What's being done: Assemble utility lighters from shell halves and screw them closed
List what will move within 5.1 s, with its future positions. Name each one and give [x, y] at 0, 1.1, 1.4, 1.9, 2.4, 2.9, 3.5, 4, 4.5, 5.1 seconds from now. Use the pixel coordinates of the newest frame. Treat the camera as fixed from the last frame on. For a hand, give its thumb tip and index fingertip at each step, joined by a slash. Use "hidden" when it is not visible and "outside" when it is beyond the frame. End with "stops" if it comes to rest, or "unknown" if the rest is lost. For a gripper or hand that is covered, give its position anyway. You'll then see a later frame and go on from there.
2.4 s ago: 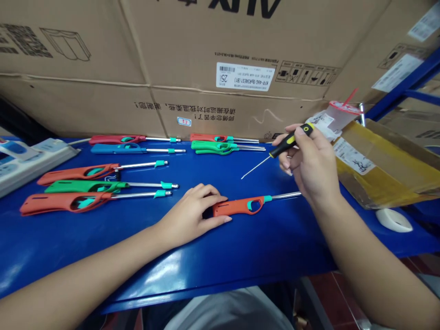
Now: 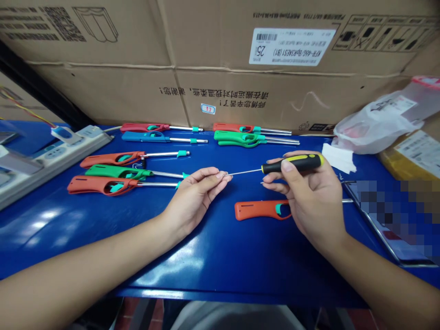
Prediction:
black and yellow screwdriver: [274, 168] [283, 181] [278, 184] [278, 186] [278, 187] [279, 188] [278, 188] [263, 180] [247, 187] [258, 187]
tiny metal screw: [228, 174] [245, 211] [240, 213] [241, 213] [241, 213] [240, 213] [242, 212] [239, 213] hidden hidden
left hand: [221, 176]/[217, 171] [239, 222]/[246, 200] [245, 224]/[248, 208] [245, 223]/[248, 208] [245, 224]/[249, 208] [245, 222]/[249, 207] [245, 222]/[250, 207] [244, 223]/[248, 208] [243, 224]/[247, 210] [242, 224]/[252, 211]
right hand: [282, 162]/[290, 157] [286, 168]/[284, 158] [276, 179]/[277, 166] [274, 187]/[273, 169] [272, 190]/[275, 169] [273, 191]/[276, 170] [270, 194]/[273, 171] [263, 190]/[260, 148] [249, 185]/[227, 166] [245, 194]/[230, 169]

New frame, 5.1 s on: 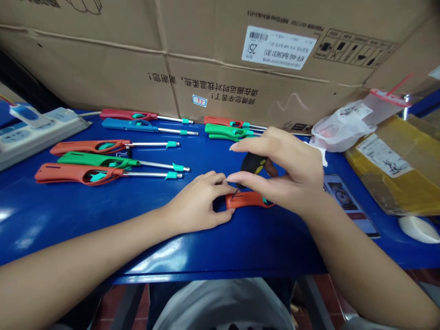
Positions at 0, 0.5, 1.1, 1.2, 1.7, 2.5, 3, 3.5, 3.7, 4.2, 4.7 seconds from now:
right hand: [238, 175]/[226, 151] [247, 175]/[227, 150] [247, 173]/[238, 149] [247, 171]/[235, 149] [246, 173]/[237, 154] [235, 184]/[235, 161] [236, 177]/[228, 162] [245, 173]/[239, 161] [249, 173]/[229, 147] [245, 174]/[233, 153] [244, 176]/[235, 157]

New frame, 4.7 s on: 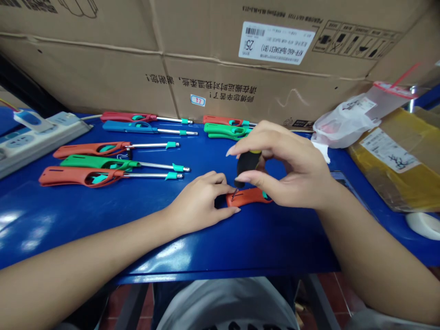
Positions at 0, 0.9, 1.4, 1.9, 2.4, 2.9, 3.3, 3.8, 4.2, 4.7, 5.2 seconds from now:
black and yellow screwdriver: [245, 165] [244, 168] [244, 168] [244, 168] [245, 168] [245, 168] [246, 171] [287, 130] [280, 174] [279, 173] [270, 176]
assembled orange utility lighter: [256, 196] [255, 194] [254, 194] [255, 193] [255, 194] [255, 194] [253, 199] [245, 194] [243, 186] [241, 175] [236, 176]
left hand: [238, 208]/[237, 196] [237, 207]/[237, 195] [237, 206]/[236, 196] [236, 206]/[237, 195] [235, 206]/[235, 197] [235, 205]/[235, 196] [233, 204]/[233, 198] [226, 208]/[226, 189] [226, 189]/[229, 182] [223, 177]/[226, 171] [226, 186]/[228, 171]
right hand: [241, 174]/[231, 155] [248, 173]/[223, 153] [248, 175]/[223, 152] [246, 176]/[224, 151] [246, 176]/[224, 148] [249, 175]/[224, 154] [238, 187]/[227, 166] [281, 145]/[265, 127] [273, 184]/[268, 184] [263, 182]/[268, 182] [259, 179]/[259, 180]

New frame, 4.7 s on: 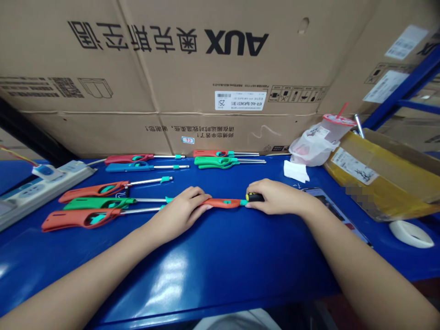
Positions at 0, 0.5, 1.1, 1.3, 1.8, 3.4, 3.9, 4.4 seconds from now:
black and yellow screwdriver: [258, 197] [250, 201] [242, 186] [241, 185] [238, 184] [247, 181] stops
assembled orange utility lighter: [223, 204] [217, 206] [213, 152] [218, 153] [221, 156] [218, 166] stops
orange lighter shell half with slot: [80, 219] [80, 219] [80, 219] [80, 219] [80, 219] [51, 221] [195, 223] [226, 225]
metal nozzle tube with teal tip and igniter wires: [143, 210] [143, 210] [143, 210] [143, 210] [143, 210] [157, 210] [235, 221] hidden
teal lighter trigger: [98, 218] [98, 218] hidden hidden hidden hidden hidden [240, 229]
left hand: [210, 206]/[214, 200] [212, 214]/[215, 200] [208, 158]/[204, 152] [214, 156]/[212, 151] [215, 158]/[214, 149] [163, 201]/[164, 200] [210, 232]/[218, 217] [209, 234]/[218, 225]
right hand: [248, 206]/[252, 206] [243, 204]/[244, 205] [236, 187]/[234, 182] [234, 188]/[230, 185] [236, 187]/[229, 184] [251, 185]/[246, 177] [239, 208]/[236, 211] [245, 236]/[244, 224]

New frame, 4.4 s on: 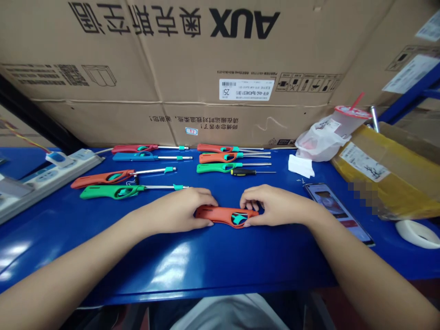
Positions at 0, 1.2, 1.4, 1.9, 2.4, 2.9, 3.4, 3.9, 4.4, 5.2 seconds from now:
orange lighter shell half with slot: [225, 215] [224, 199] [224, 198] [226, 194] [240, 177] [235, 235] [239, 235] stops
plain orange lighter shell half: hidden [228, 216] [228, 216] [228, 216] [229, 217] [226, 205] [226, 203] [228, 203] [229, 206] [225, 208]
metal nozzle tube with teal tip and igniter wires: hidden hidden hidden [264, 216] [264, 216] [260, 208] [257, 202] [254, 196] [257, 193] [252, 196]
teal lighter trigger: [239, 219] [243, 215] [243, 215] [243, 215] [243, 215] [237, 203] [239, 201] hidden hidden hidden
left hand: [209, 223]/[218, 215] [218, 196]/[223, 197] [217, 196]/[223, 196] [216, 192]/[219, 185] [220, 224]/[221, 218] [218, 211]/[218, 207] [217, 209]/[219, 202] [218, 211]/[221, 211] [217, 215]/[222, 214] [214, 195]/[218, 194]
right hand: [244, 226]/[244, 215] [239, 197]/[237, 201] [237, 198]/[238, 203] [240, 190]/[237, 191] [252, 173]/[253, 174] [244, 217]/[244, 221] [241, 201]/[239, 203] [240, 196]/[237, 194] [239, 191]/[239, 193] [236, 197]/[235, 197]

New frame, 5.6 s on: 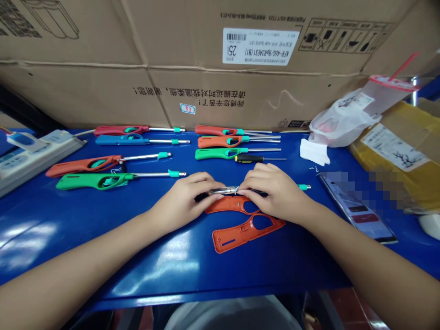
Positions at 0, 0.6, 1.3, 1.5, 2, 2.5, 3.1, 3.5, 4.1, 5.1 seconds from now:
orange lighter shell half with slot: [246, 233] [246, 233] [246, 233] [246, 233] [246, 233] [246, 233] [246, 233] [247, 230] [227, 208] [226, 206]
plain orange lighter shell half: [232, 204] [232, 204] [232, 204] [232, 204] [232, 204] [238, 198] [230, 191] stops
metal nozzle tube with teal tip and igniter wires: [264, 191] [265, 193] [264, 194] [264, 194] [266, 191] [276, 190] [276, 182] [275, 187] [266, 197] [266, 206]
small clear gas tank: [224, 192] [222, 195] [221, 199] [221, 200] [214, 186] [212, 184] [208, 182] stops
left hand: [220, 195]/[228, 189] [220, 198]/[226, 195] [221, 204]/[227, 200] [221, 204]/[227, 200] [215, 190]/[217, 186] [215, 195]/[218, 186] [217, 199]/[217, 189] [231, 253]/[229, 229] [209, 216]/[207, 207] [205, 215]/[215, 206]
right hand: [241, 190]/[240, 195] [241, 196]/[245, 203] [242, 198]/[242, 207] [242, 199]/[241, 207] [243, 197]/[244, 200] [272, 190]/[266, 188] [265, 181]/[264, 180] [262, 189]/[265, 188] [254, 201]/[253, 200] [267, 206]/[260, 209]

